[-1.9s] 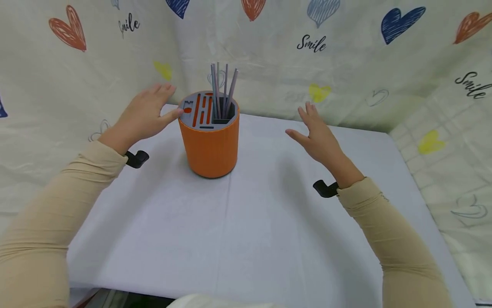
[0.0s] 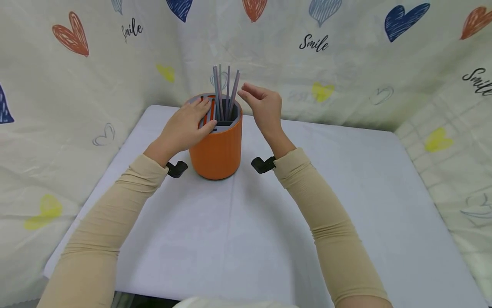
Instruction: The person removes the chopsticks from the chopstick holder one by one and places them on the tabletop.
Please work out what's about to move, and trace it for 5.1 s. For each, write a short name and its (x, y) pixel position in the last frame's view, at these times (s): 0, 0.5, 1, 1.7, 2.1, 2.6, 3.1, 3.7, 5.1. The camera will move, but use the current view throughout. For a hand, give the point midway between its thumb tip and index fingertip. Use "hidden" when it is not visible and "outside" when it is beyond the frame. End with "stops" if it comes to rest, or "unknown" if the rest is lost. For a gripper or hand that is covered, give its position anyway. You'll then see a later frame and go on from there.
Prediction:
pink chopstick: (233, 96) (233, 96) (233, 96) (248, 62) (270, 57) (278, 96) (264, 140) (261, 156) (251, 170)
right hand: (247, 86) (240, 86) (238, 83) (263, 38) (301, 16) (296, 65) (278, 105) (270, 129) (260, 146)

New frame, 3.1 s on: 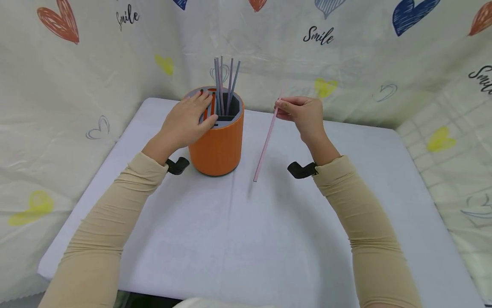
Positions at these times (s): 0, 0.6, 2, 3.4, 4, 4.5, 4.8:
pink chopstick: (268, 137) (263, 154) (252, 168) stops
right hand: (283, 100) (273, 125) (261, 143) (267, 127) (263, 89) (252, 75) (246, 73)

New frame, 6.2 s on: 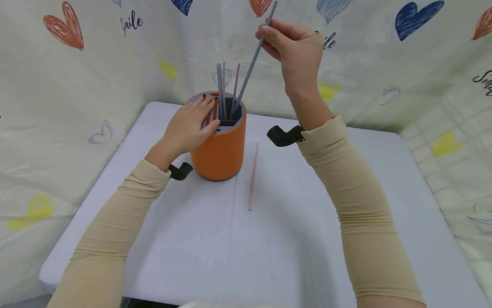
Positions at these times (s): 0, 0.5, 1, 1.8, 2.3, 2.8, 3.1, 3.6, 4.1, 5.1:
blue chopstick: (254, 58) (283, 58) (292, 91) (275, 152) (272, 167) (270, 170) (269, 173) (265, 174) stops
right hand: (271, 24) (310, 7) (312, 51) (285, 118) (281, 135) (278, 141) (275, 144) (273, 146) (272, 148) (274, 114)

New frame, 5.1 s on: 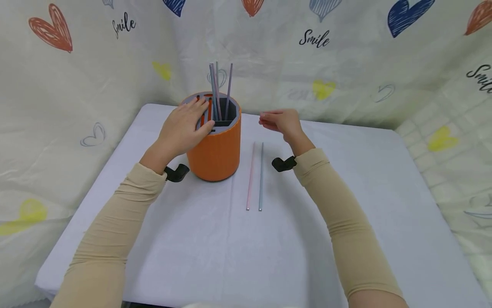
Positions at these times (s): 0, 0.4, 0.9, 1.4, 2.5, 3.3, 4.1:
purple chopstick: (229, 90) (229, 90) (229, 90) (229, 92) (249, 56) (296, 91) (276, 161)
right hand: (268, 113) (255, 89) (242, 80) (235, 79) (266, 23) (315, 56) (285, 133)

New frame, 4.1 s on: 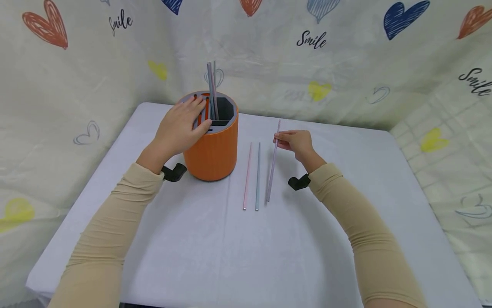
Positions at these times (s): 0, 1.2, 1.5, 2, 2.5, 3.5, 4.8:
purple chopstick: (274, 161) (268, 175) stops
pale green chopstick: (215, 88) (215, 88) (215, 88) (215, 88) (215, 88) (215, 88) (230, 53)
right hand: (282, 133) (274, 151) (276, 153) (270, 123) (252, 88) (223, 74) (243, 17)

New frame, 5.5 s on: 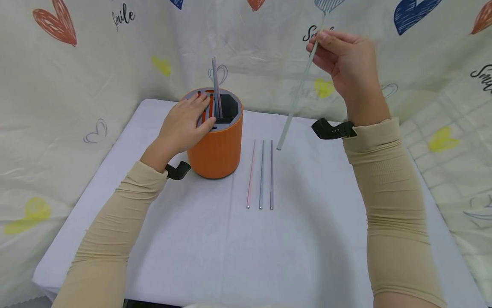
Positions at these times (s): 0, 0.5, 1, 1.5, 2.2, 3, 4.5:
pale green chopstick: (302, 84) (295, 141) (287, 163) (284, 171) (278, 175) stops
right hand: (325, 33) (307, 105) (296, 131) (289, 142) (287, 147) (254, 83) (220, 90)

